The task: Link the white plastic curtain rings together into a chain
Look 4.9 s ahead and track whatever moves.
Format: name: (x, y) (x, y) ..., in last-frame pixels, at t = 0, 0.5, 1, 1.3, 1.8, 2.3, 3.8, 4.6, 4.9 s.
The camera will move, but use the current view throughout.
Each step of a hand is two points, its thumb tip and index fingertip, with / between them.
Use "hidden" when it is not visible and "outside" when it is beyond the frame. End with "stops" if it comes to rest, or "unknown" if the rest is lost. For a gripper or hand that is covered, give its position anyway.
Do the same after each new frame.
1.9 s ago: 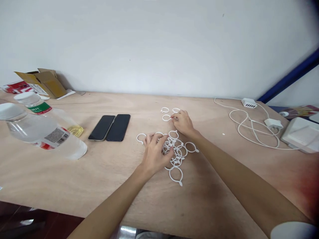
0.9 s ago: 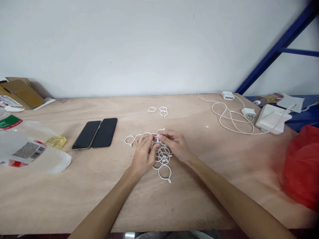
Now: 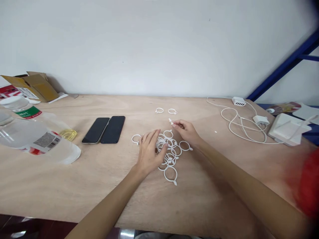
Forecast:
white curtain ring: (172, 123) (164, 137) (164, 137) hidden hidden hidden hidden hidden hidden
white curtain ring: (172, 111) (172, 111) (172, 111) (172, 111) (163, 138) (164, 138) hidden hidden hidden
white curtain ring: (159, 110) (159, 110) (159, 110) (159, 110) (159, 110) (159, 110) (160, 112) (162, 138) (164, 140)
left hand: (165, 144)/(162, 130) (167, 144)/(162, 135) (166, 144)/(163, 137) (166, 143)/(162, 134) (168, 145)/(162, 129) (167, 144)/(164, 135) (161, 143)/(160, 130) (163, 143)/(164, 135) (165, 145)/(168, 135)
right hand: (173, 124)/(172, 125) (167, 137)/(165, 131) (164, 131)/(161, 130) (173, 115)/(173, 110) (170, 139)/(163, 140) (168, 137)/(165, 130) (161, 116)/(159, 115) (165, 138)/(163, 135) (165, 138)/(160, 136)

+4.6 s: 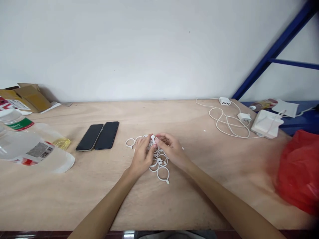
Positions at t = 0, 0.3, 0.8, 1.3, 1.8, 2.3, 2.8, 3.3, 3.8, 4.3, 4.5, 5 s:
pile of white curtain rings: (158, 155) (158, 155) (158, 155) (158, 155) (158, 155) (158, 155) (156, 150) (162, 124) (162, 122) stops
white curtain ring: hidden hidden hidden hidden hidden hidden hidden hidden (174, 130) (165, 146) (158, 152) (154, 156)
left hand: (155, 145)/(156, 137) (156, 147)/(159, 137) (158, 150)/(158, 134) (137, 183)/(130, 156) (139, 183)/(130, 155) (139, 182)/(129, 153) (152, 169)/(138, 137) (161, 131)/(146, 118) (162, 129)/(148, 116) (157, 131)/(160, 128) (159, 148)/(163, 149) (151, 152)/(152, 159)
right hand: (156, 140)/(154, 138) (155, 140)/(151, 138) (159, 143)/(155, 142) (186, 184)/(190, 157) (182, 182)/(186, 156) unknown

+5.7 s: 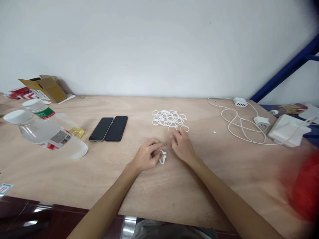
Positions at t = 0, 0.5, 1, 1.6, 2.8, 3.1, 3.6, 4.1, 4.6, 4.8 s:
white curtain ring: (172, 129) (162, 149) (160, 150) (162, 154) hidden hidden hidden hidden hidden hidden
white curtain ring: (185, 129) (185, 129) (185, 129) (185, 129) (159, 151) (163, 151) hidden hidden hidden hidden
white curtain ring: hidden hidden hidden hidden hidden (177, 126) (165, 153) (159, 149) (159, 149) (161, 145)
left hand: (158, 153)/(166, 146) (159, 147)/(162, 147) (158, 148)/(163, 149) (156, 149)/(167, 145) (160, 146)/(162, 148) (155, 152)/(165, 142) (162, 148)/(166, 144) (157, 144)/(159, 149) (154, 149)/(165, 143) (152, 148)/(163, 141)
right hand: (171, 136)/(168, 132) (160, 144)/(159, 149) (162, 149)/(163, 156) (182, 135)/(178, 134) (162, 149)/(159, 156) (175, 131)/(174, 125) (163, 144)/(164, 149) (159, 151)/(159, 158) (172, 135)/(168, 131) (174, 135)/(169, 131)

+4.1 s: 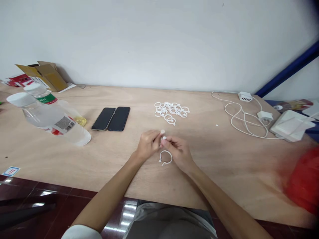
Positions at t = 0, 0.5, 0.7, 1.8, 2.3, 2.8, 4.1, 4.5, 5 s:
white curtain ring: (171, 121) (172, 121) (173, 122) (162, 138) (162, 137) hidden hidden hidden hidden
white curtain ring: hidden hidden hidden (169, 119) (170, 121) (169, 131) (156, 134) (161, 133) (159, 133)
left hand: (161, 134)/(162, 139) (157, 139)/(168, 133) (155, 138)/(166, 131) (161, 133)/(162, 139) (156, 135)/(166, 129) (160, 135)/(166, 128) (158, 128)/(154, 138) (160, 134)/(162, 128) (156, 124)/(158, 124)
right hand: (163, 139)/(163, 147) (176, 126)/(171, 122) (177, 127)/(172, 123) (161, 144)/(162, 150) (170, 125)/(168, 123) (170, 132)/(168, 135) (159, 141)/(158, 145) (167, 116)/(164, 120) (168, 117)/(165, 119)

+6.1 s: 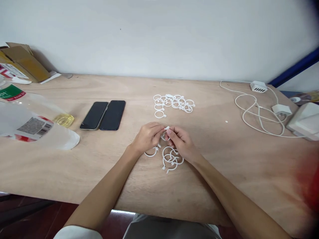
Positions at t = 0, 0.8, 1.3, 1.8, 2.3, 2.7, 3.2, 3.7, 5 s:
white curtain ring: (159, 114) (159, 114) (159, 114) (159, 114) (165, 129) (164, 130) (162, 128) (167, 127) hidden
white curtain ring: hidden hidden hidden hidden hidden hidden (201, 107) (189, 108) (167, 132)
left hand: (164, 130)/(165, 135) (165, 133)/(167, 141) (164, 129)/(162, 140) (159, 134)/(170, 127) (160, 123)/(163, 122) (161, 127)/(165, 127) (162, 125)/(163, 129) (155, 130)/(169, 124) (163, 128)/(169, 127)
right hand: (167, 129)/(168, 138) (166, 130)/(169, 141) (165, 131)/(168, 145) (171, 116)/(169, 117) (163, 120)/(164, 122) (165, 123)/(164, 136) (165, 131)/(164, 143) (188, 111)/(185, 110) (179, 117)/(175, 124)

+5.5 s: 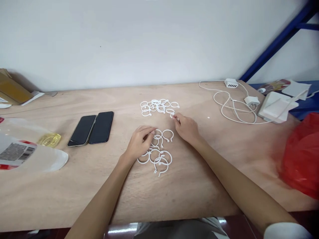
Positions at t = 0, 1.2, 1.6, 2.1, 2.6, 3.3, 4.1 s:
white curtain ring: (172, 115) (175, 133) (170, 130) (177, 133) hidden hidden hidden
white curtain ring: hidden (174, 112) (174, 112) (174, 110) (167, 127) (159, 135) (168, 129)
left hand: (154, 132)/(159, 130) (172, 130)/(176, 131) (168, 125)/(168, 132) (157, 126)/(165, 121) (164, 125)/(166, 125) (157, 130)/(155, 140) (158, 130)/(160, 123)
right hand: (175, 119)/(173, 118) (177, 127)/(179, 137) (173, 132)/(172, 138) (177, 115)/(173, 112) (166, 122)/(168, 130) (162, 142)/(165, 149) (170, 114)/(171, 118)

